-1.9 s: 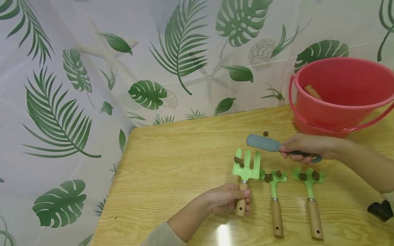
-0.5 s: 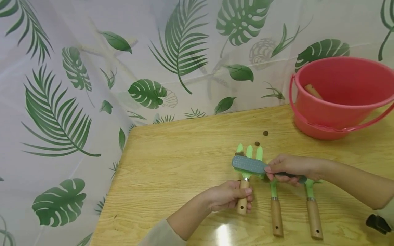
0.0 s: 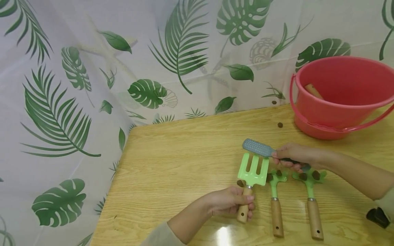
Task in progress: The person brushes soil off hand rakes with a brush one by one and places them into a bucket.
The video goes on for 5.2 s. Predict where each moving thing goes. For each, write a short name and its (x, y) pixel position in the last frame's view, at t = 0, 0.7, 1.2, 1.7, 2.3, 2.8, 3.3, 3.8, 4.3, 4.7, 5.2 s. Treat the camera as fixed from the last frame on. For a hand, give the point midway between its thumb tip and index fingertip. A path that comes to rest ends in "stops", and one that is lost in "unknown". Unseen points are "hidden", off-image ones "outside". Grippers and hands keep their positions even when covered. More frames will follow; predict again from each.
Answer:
grey-blue brush with dark handle: (273, 154) (278, 145) (275, 148) (269, 164) (267, 170) (268, 169) (270, 166) (270, 163) (276, 155) (277, 150) (286, 142)
green three-pronged hand fork with wooden handle: (249, 187) (248, 185) (247, 181) (249, 176) (249, 174) (249, 175) (247, 178) (247, 179) (249, 183) (246, 186) (236, 168)
left hand: (255, 194) (254, 193) (253, 187) (254, 184) (254, 182) (254, 183) (253, 185) (253, 187) (253, 190) (249, 194) (239, 173)
right hand: (274, 158) (278, 150) (277, 153) (274, 169) (272, 174) (273, 173) (273, 169) (274, 167) (278, 160) (278, 155) (285, 147)

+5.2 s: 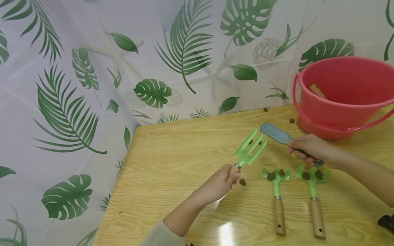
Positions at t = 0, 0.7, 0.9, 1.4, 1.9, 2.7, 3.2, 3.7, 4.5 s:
grey-blue brush with dark handle: (289, 141) (292, 140) (291, 140) (280, 143) (261, 153) (251, 159) (258, 156) (267, 153) (282, 147)
green three-pronged hand fork with wooden handle: (239, 166) (229, 159) (230, 159) (228, 155) (230, 152) (231, 153) (225, 154) (222, 156) (217, 153)
left hand: (242, 171) (228, 155) (228, 154) (226, 150) (228, 148) (228, 149) (223, 149) (221, 151) (217, 150)
right hand: (288, 147) (288, 144) (287, 143) (277, 147) (259, 157) (250, 162) (256, 159) (265, 157) (276, 147)

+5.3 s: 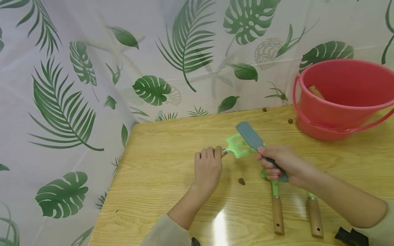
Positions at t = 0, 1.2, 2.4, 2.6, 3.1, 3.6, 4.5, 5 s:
grey-blue brush with dark handle: (260, 149) (247, 159) (261, 155) (263, 154) (273, 151) (293, 142) (326, 161) (338, 167)
green three-pronged hand fork with wooden handle: (225, 152) (228, 151) (223, 154) (223, 154) (221, 155) (223, 150) (219, 131) (240, 122)
left hand: (224, 149) (227, 149) (223, 150) (222, 150) (221, 152) (223, 147) (219, 125) (237, 120)
right hand: (258, 152) (247, 162) (259, 158) (262, 158) (271, 153) (288, 144) (322, 164) (335, 170)

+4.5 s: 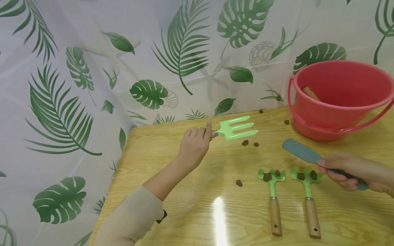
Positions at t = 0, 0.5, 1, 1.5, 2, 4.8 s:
grey-blue brush with dark handle: (321, 161) (333, 167) (351, 176) (351, 179) (354, 183) (353, 169)
green three-pronged hand fork with wooden handle: (215, 133) (235, 124) (263, 102) (289, 88) (309, 95) (319, 98)
left hand: (215, 127) (232, 122) (254, 104) (281, 89) (300, 98) (261, 181)
right hand: (317, 164) (330, 170) (347, 178) (347, 182) (349, 186) (349, 172)

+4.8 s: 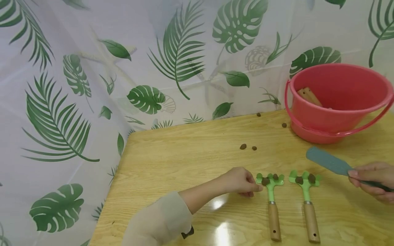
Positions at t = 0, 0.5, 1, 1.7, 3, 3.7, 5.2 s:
grey-blue brush with dark handle: (351, 172) (347, 171) (345, 178) (343, 178) (327, 171) (305, 166) (271, 162)
green hand rake with wooden handle: (272, 203) (272, 203) (272, 202) (264, 197) (258, 185) (252, 173) (247, 167)
left hand: (259, 185) (265, 201) (270, 205) (267, 204) (260, 179) (256, 167) (250, 162)
right hand: (346, 175) (343, 174) (341, 180) (339, 182) (325, 176) (304, 170) (272, 165)

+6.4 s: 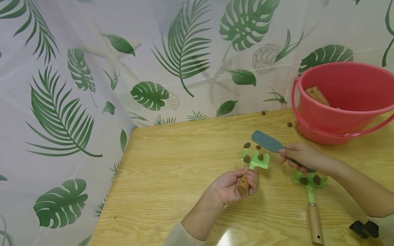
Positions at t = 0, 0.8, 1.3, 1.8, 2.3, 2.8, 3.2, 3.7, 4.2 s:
grey-blue brush with dark handle: (283, 150) (276, 161) (273, 168) (273, 166) (273, 166) (280, 150) (284, 147) (281, 150) (275, 162)
right hand: (281, 154) (276, 165) (277, 171) (275, 170) (274, 168) (279, 154) (282, 152) (280, 154) (277, 166)

